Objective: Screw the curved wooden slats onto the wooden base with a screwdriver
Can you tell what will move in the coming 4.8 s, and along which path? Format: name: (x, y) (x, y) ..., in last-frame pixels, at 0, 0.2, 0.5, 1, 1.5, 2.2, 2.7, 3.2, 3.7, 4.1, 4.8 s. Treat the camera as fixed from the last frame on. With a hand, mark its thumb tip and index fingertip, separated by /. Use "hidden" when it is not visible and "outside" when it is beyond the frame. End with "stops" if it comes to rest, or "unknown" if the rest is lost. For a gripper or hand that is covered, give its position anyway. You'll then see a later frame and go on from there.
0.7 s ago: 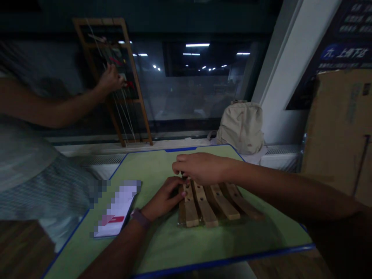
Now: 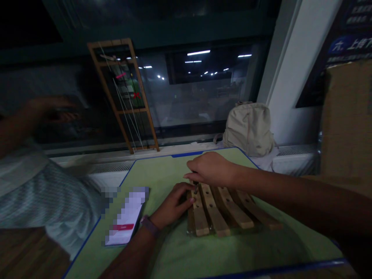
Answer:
right hand: (189, 177)/(197, 174) (196, 187)/(193, 182) (189, 177)/(196, 172) (193, 176)/(200, 172) (194, 184)/(196, 181) (193, 181)/(197, 177) (191, 180)/(199, 176) (194, 185)/(198, 180) (189, 187)/(196, 182) (192, 185)/(194, 180) (193, 187)/(185, 184)

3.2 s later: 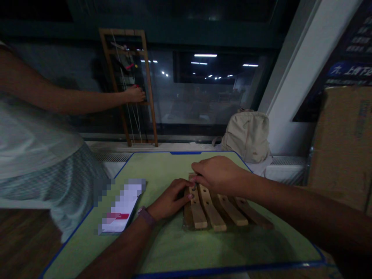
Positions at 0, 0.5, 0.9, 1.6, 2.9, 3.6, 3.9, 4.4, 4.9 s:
right hand: (193, 181)/(197, 177) (189, 182)/(195, 178) (191, 180)/(194, 176) (193, 182)/(185, 179) (192, 186)/(193, 185) (194, 170)/(200, 172) (194, 178)/(191, 179) (194, 173)/(196, 174) (192, 172)/(194, 170)

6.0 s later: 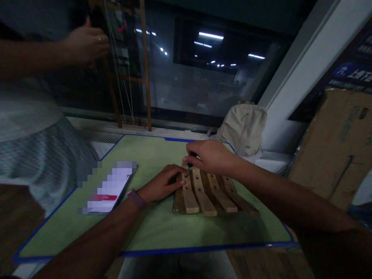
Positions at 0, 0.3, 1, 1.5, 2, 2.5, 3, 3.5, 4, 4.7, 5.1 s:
small black-handled screwdriver: (191, 160) (186, 157) (186, 159) (187, 161) (189, 159) (183, 164) (186, 162) (189, 159) (188, 162) (196, 159) (187, 160)
right hand: (183, 160)/(188, 157) (180, 160)/(181, 155) (183, 169)/(170, 161) (186, 162)/(176, 154) (185, 163)/(175, 152) (185, 163)/(173, 158) (185, 166)/(177, 157) (189, 161)/(178, 152) (190, 161)/(178, 155) (188, 159)/(190, 154) (185, 166)/(180, 161)

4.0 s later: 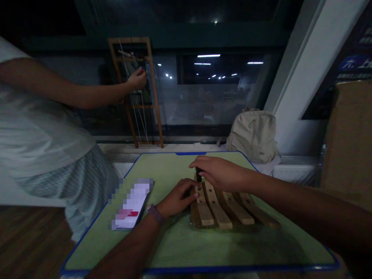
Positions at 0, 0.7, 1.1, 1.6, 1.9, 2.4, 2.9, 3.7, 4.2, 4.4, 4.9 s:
small black-handled screwdriver: (198, 174) (206, 171) (198, 172) (202, 174) (201, 173) (200, 172) (203, 174) (201, 175) hidden hidden hidden
right hand: (200, 174)/(189, 168) (198, 171)/(200, 167) (196, 179)/(192, 174) (192, 175)/(199, 170) (195, 178)/(193, 177) (195, 174)/(194, 170) (195, 176)/(202, 171) (203, 178)/(197, 178) (203, 187)/(201, 187) (206, 191)/(199, 189) (198, 187)/(194, 181)

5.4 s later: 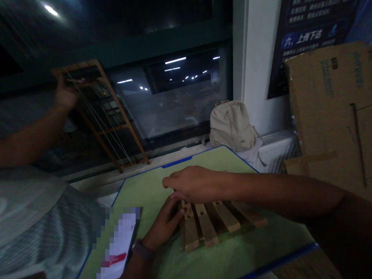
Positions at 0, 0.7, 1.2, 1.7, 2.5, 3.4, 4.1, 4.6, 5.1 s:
small black-handled screwdriver: hidden hidden hidden (181, 191) (183, 184) stops
right hand: (176, 198)/(170, 190) (171, 196)/(176, 184) (178, 199)/(180, 193) (180, 188)/(178, 190) (176, 186)/(183, 180) (182, 188)/(190, 180) (178, 195)/(175, 195) (178, 189)/(180, 184) (177, 186)/(178, 181)

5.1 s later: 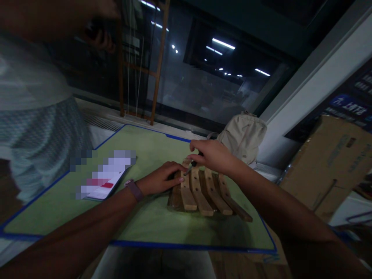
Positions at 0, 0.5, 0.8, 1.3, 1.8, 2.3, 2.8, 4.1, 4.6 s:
right hand: (189, 158)/(191, 155) (186, 159)/(188, 154) (190, 166)/(185, 161) (190, 164)/(185, 164) (188, 161)/(186, 158) (188, 163)/(193, 163) (190, 160)/(193, 157) (186, 156)/(192, 157) (187, 158)/(195, 156)

